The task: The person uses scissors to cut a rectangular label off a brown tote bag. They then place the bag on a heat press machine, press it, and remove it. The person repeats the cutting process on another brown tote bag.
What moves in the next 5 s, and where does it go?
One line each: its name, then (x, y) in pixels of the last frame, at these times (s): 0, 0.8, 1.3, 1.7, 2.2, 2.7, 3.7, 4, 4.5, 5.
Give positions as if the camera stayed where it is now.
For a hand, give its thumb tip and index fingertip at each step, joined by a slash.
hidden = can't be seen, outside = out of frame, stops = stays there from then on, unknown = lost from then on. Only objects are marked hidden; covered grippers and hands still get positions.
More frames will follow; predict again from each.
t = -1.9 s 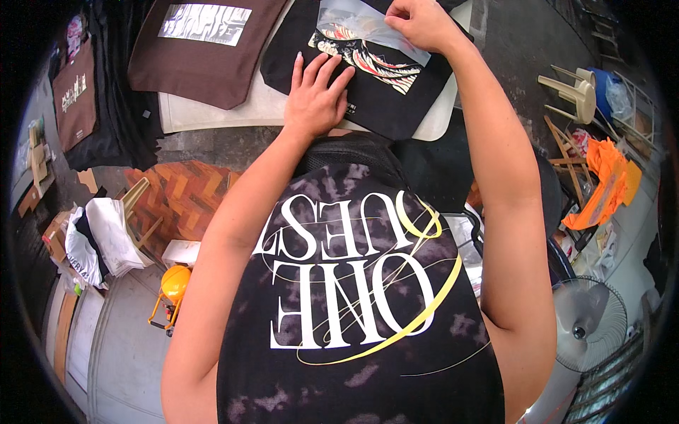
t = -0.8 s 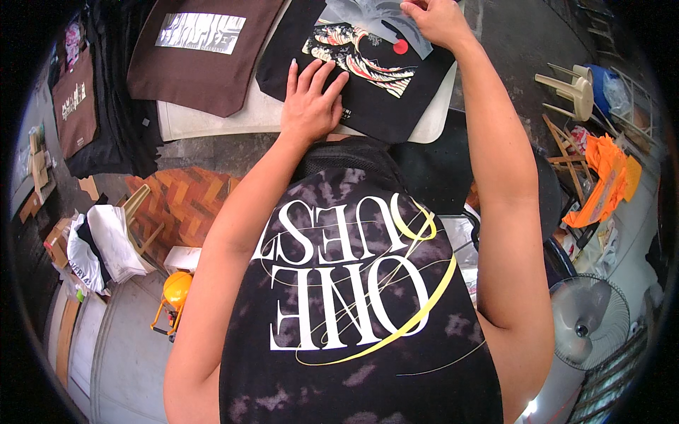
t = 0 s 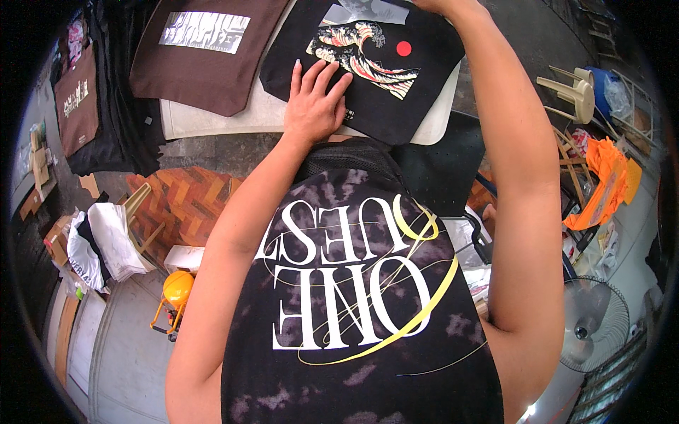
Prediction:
black tote bag with wave print: (361, 64) (361, 64) (361, 64) (370, 27) (384, 5) (439, 63) (394, 420) outside (340, 368) (336, 368)
translucent transfer film: (366, 11) (460, 163) (478, 214) (357, 265) (406, 275) hidden hidden hidden hidden hidden
left hand: (340, 99)/(351, 75) (339, 98)/(349, 76) (327, 59)/(327, 39) (302, 25)/(282, 13) (306, 6)/(292, 3) (386, 23)/(387, 28) outside outside (371, 361)/(370, 355) (359, 368)/(361, 364)
right hand: outside outside (467, 223)/(466, 228) (348, 265)/(348, 268) (402, 281)/(398, 276) (327, 259)/(324, 258) outside outside (302, 365)/(304, 366) (311, 374)/(308, 375)

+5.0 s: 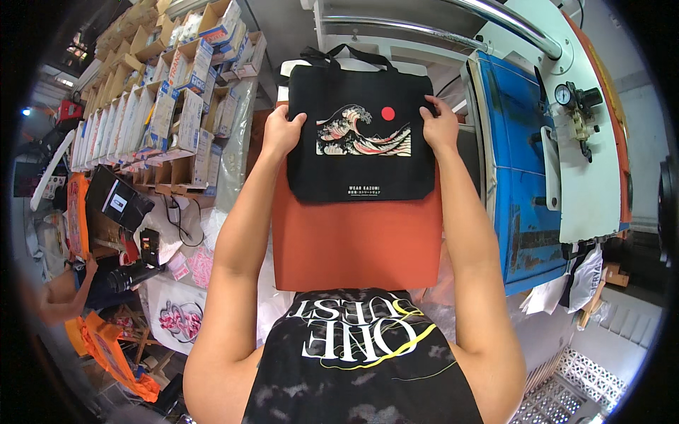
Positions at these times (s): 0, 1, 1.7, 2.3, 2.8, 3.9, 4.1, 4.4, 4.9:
left hand: (304, 115)/(297, 114) (280, 61)/(281, 56) (331, 81)/(339, 67) (340, 121)/(344, 106) (300, 127)/(283, 112) (303, 137)/(309, 115) (327, 118)/(336, 97) (344, 114)/(351, 95) (349, 188)/(355, 172)
right hand: (419, 111)/(425, 100) (385, 118)/(393, 101) (385, 120)/(396, 101) (370, 132)/(384, 110) (421, 130)/(423, 123) (409, 143)/(417, 127) (387, 121)/(396, 104) (366, 119)/(378, 96) (385, 187)/(385, 173)

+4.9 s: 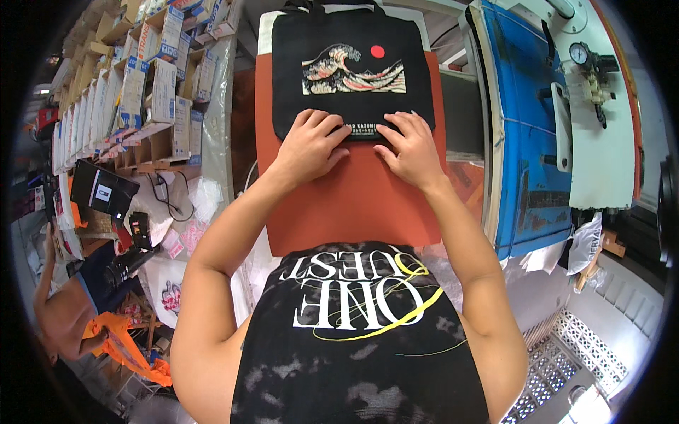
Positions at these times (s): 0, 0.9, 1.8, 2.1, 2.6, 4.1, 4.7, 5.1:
black tote bag with wave print: (352, 74) (353, 77) (352, 76) (355, 78) (355, 71) (353, 87) (343, 95) (343, 95)
left hand: (343, 140)/(350, 122) (339, 129)/(342, 122) (340, 135)/(342, 131) (340, 140)/(343, 132) (327, 66)/(338, 43) (302, 156)/(297, 135) (302, 162)/(298, 137) (300, 162)/(296, 137)
right hand: (383, 137)/(382, 122) (391, 129)/(385, 120) (394, 131)/(387, 123) (394, 135)/(388, 124) (365, 99)/(385, 66) (409, 142)/(417, 124) (581, 203)/(585, 208) (577, 195)/(572, 202)

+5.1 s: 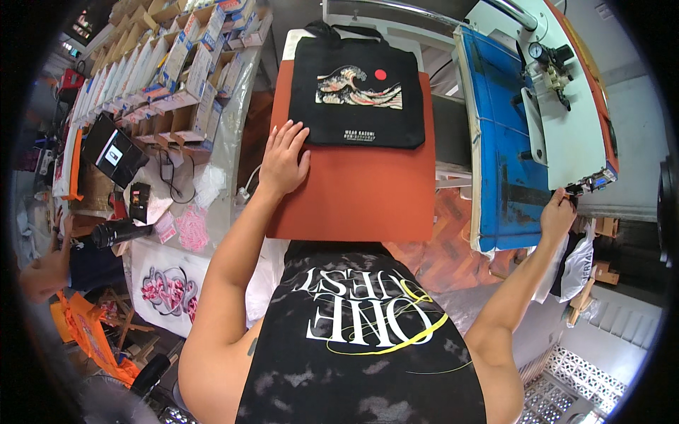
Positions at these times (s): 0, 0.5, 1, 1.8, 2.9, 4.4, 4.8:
blue heat press head with control box: (530, 127) (467, 111) (374, 129) outside stops
black tote bag with cat print: hidden hidden hidden (508, 120) (500, 355) outside outside
left hand: (305, 154)/(305, 130) (291, 151)/(289, 135) (241, 250)/(239, 241) (431, 266)/(435, 258) (467, 394)/(457, 401) outside outside
right hand: (558, 187)/(556, 199) (490, 183)/(518, 180) (377, 176)/(455, 130) (521, 176)/(520, 175) (555, 388)/(548, 396) (347, 419)/outside (337, 413)/outside

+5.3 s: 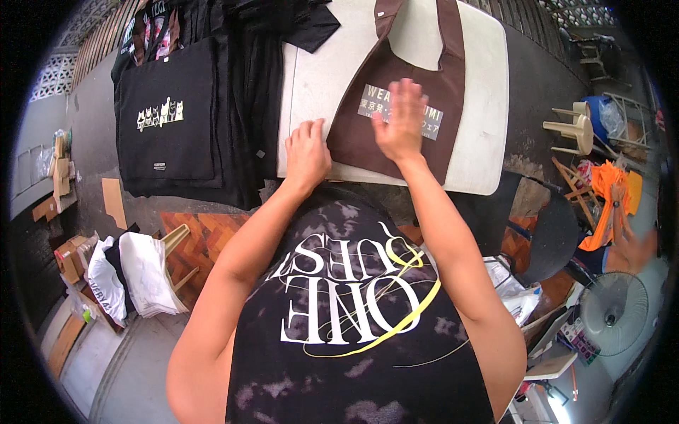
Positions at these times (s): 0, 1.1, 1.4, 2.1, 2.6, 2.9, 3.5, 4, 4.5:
blue heat press head with control box: (366, 411) (366, 411) (366, 411) (366, 411) (377, 422) (378, 417) (379, 419) outside outside
brown tote bag with rectangular label: (398, 114) (410, 123) (410, 123) (410, 123) (410, 123) (410, 123) (410, 123) hidden hidden
left hand: (324, 144)/(323, 121) (386, 118)/(401, 95) (386, 108)/(397, 83) (379, 184)/(394, 172) (273, 221)/(273, 217) (318, 222)/(315, 220) (354, 245)/(350, 241) (416, 304)/(414, 297) (399, 398)/(398, 400)
right hand: (377, 115)/(397, 87) (406, 228)/(416, 219) (338, 299)/(340, 298) outside outside outside outside outside outside

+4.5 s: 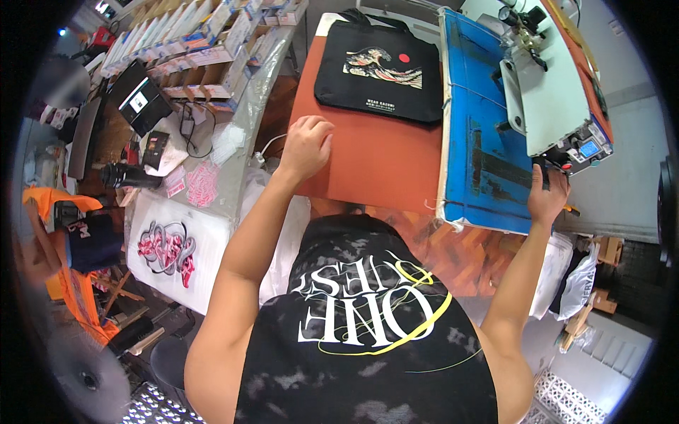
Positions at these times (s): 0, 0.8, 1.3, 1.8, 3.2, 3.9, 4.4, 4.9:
black tote bag with wave print: (380, 72) (385, 63) (387, 43) (390, 39) (368, 56) hidden hidden hidden
blue heat press head with control box: (509, 106) (549, 120) (549, 120) (549, 120) (496, 97) (403, 85) (384, 99) (384, 99)
left hand: (329, 136)/(331, 127) (324, 74)/(316, 63) (330, 48)/(321, 48) (335, 78)/(338, 68) (290, 233)/(291, 228) (308, 295)/(311, 299) (353, 312)/(354, 313) (331, 373)/(328, 371)
right hand: (535, 166)/(546, 165) (450, 99)/(454, 96) (434, 73)/(435, 72) (422, 103)/(427, 94) (518, 153)/(556, 148) (423, 108)/(472, 82) outside outside

